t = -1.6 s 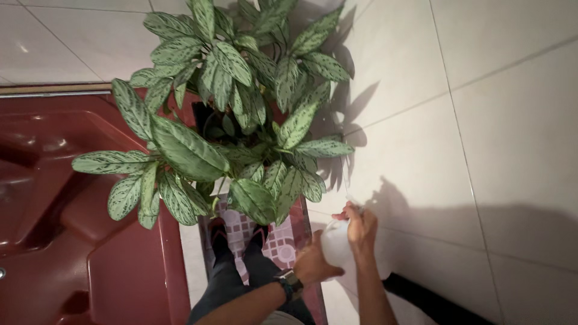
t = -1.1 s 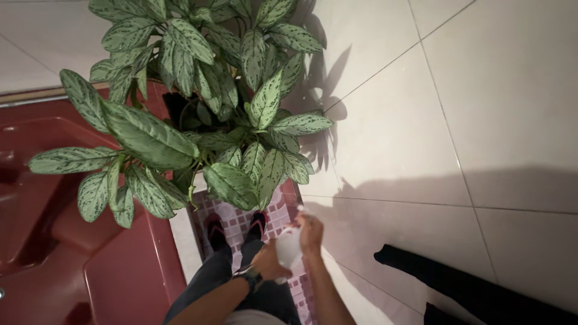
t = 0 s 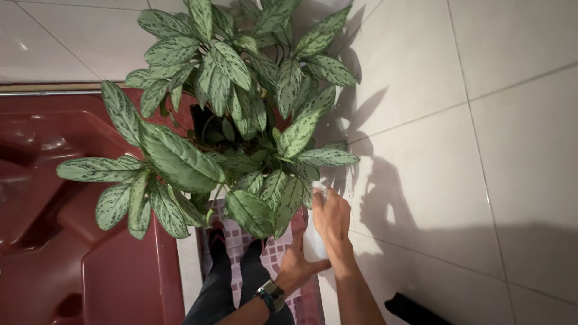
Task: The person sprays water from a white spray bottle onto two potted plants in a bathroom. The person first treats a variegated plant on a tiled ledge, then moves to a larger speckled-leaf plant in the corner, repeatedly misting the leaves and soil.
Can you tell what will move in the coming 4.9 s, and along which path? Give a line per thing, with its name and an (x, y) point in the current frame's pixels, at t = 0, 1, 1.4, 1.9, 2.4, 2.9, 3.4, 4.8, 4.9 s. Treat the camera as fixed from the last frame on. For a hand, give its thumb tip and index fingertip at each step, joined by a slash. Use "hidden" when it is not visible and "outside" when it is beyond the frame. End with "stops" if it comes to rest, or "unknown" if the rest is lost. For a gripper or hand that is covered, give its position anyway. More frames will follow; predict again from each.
white spray bottle: (315, 233) (300, 215) (294, 210) (293, 207) (286, 209) (287, 200) (276, 214) (260, 243) (260, 244)
left hand: (331, 266)/(308, 230) (318, 245)/(305, 213) (313, 242)/(299, 210) (311, 239)/(292, 206) (296, 241)/(276, 206) (299, 229)/(279, 195) (283, 250)/(262, 202) (276, 222)/(271, 216) (275, 223)/(275, 214)
right hand: (317, 189)/(325, 192) (295, 172)/(304, 177) (287, 162)/(300, 160) (289, 161)/(296, 167) (284, 164)/(285, 172) (282, 152)/(286, 164) (261, 224)/(283, 185) (233, 266)/(265, 224) (235, 267)/(265, 229)

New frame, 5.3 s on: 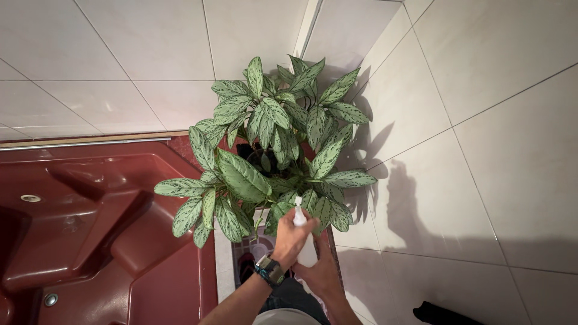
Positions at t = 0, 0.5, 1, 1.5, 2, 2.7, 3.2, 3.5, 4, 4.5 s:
white spray bottle: (306, 244) (304, 244) (302, 247) (300, 246) (299, 244) (306, 235) (311, 230) (313, 229) (316, 222) (317, 225)
left hand: (316, 221)/(310, 223) (315, 217)/(307, 222) (312, 217)/(305, 225) (309, 214)/(301, 221) (305, 208)/(297, 220) (310, 201)/(302, 215) (312, 197)/(306, 209) (313, 197)/(308, 209) (320, 190)/(313, 201) (318, 192)/(313, 205)
right hand: (292, 264)/(311, 234) (287, 262)/(306, 231) (286, 264)/(309, 228) (285, 267)/(301, 233) (285, 265)/(300, 225) (295, 256)/(303, 225) (301, 253)/(307, 221) (301, 249)/(312, 214) (303, 242)/(314, 212) (307, 246)/(319, 216)

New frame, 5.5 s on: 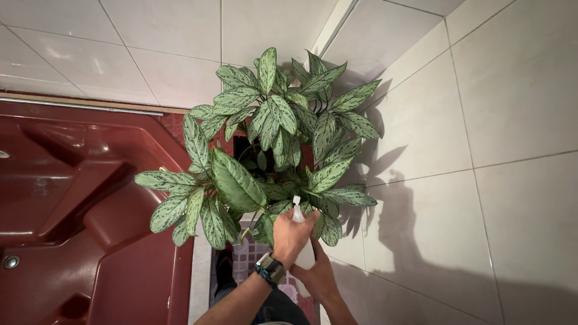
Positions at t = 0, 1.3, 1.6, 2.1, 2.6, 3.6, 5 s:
white spray bottle: (304, 247) (305, 240) (290, 263) (283, 275) (343, 264) (354, 268) (314, 256)
left hand: (316, 213)/(307, 225) (321, 205)/(308, 213) (307, 232)/(298, 239) (298, 245)/(291, 251) (374, 245)/(355, 251) (380, 257)/(368, 257) (330, 225)/(322, 229)
right hand: (288, 265)/(307, 236) (283, 260)/(304, 222) (261, 290)/(288, 236) (262, 302)/(285, 244) (314, 286)/(341, 238) (322, 288)/(350, 248) (295, 278)/(318, 239)

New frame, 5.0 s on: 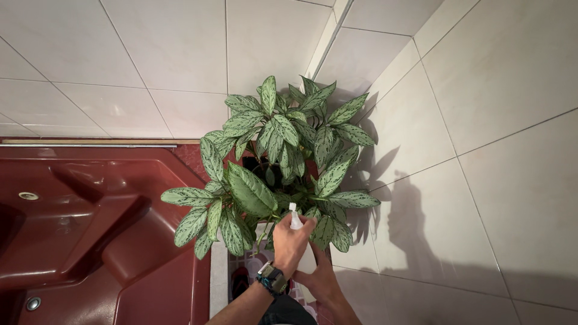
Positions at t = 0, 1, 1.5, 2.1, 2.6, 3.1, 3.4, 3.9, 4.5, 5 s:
right hand: (289, 273)/(308, 239) (292, 276)/(311, 240) (290, 274)/(306, 241) (289, 272)/(303, 242) (287, 272)/(308, 241) (290, 271)/(304, 237) (293, 271)/(305, 237) (292, 269)/(307, 236) (296, 261)/(298, 235) (291, 265)/(297, 228)

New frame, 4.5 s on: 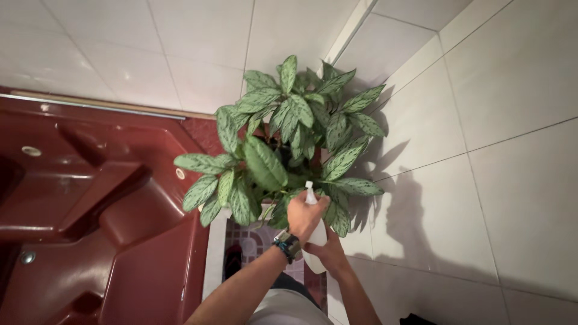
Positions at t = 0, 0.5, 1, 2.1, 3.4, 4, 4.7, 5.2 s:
white spray bottle: (315, 231) (311, 232) (312, 200) (305, 193) (305, 204) (302, 208) (310, 217) (341, 188)
left hand: (326, 199)/(320, 204) (323, 207)/(316, 207) (320, 175)/(313, 179) (309, 167)/(301, 175) (313, 173)/(302, 180) (311, 179)/(300, 184) (318, 187)/(308, 189) (351, 152)/(340, 160)
right hand: (304, 246)/(308, 222) (298, 249)/(308, 215) (301, 218)/(305, 187) (299, 212)/(300, 185) (296, 218)/(302, 189) (293, 222)/(295, 196) (298, 232)/(302, 202) (329, 204)/(330, 185)

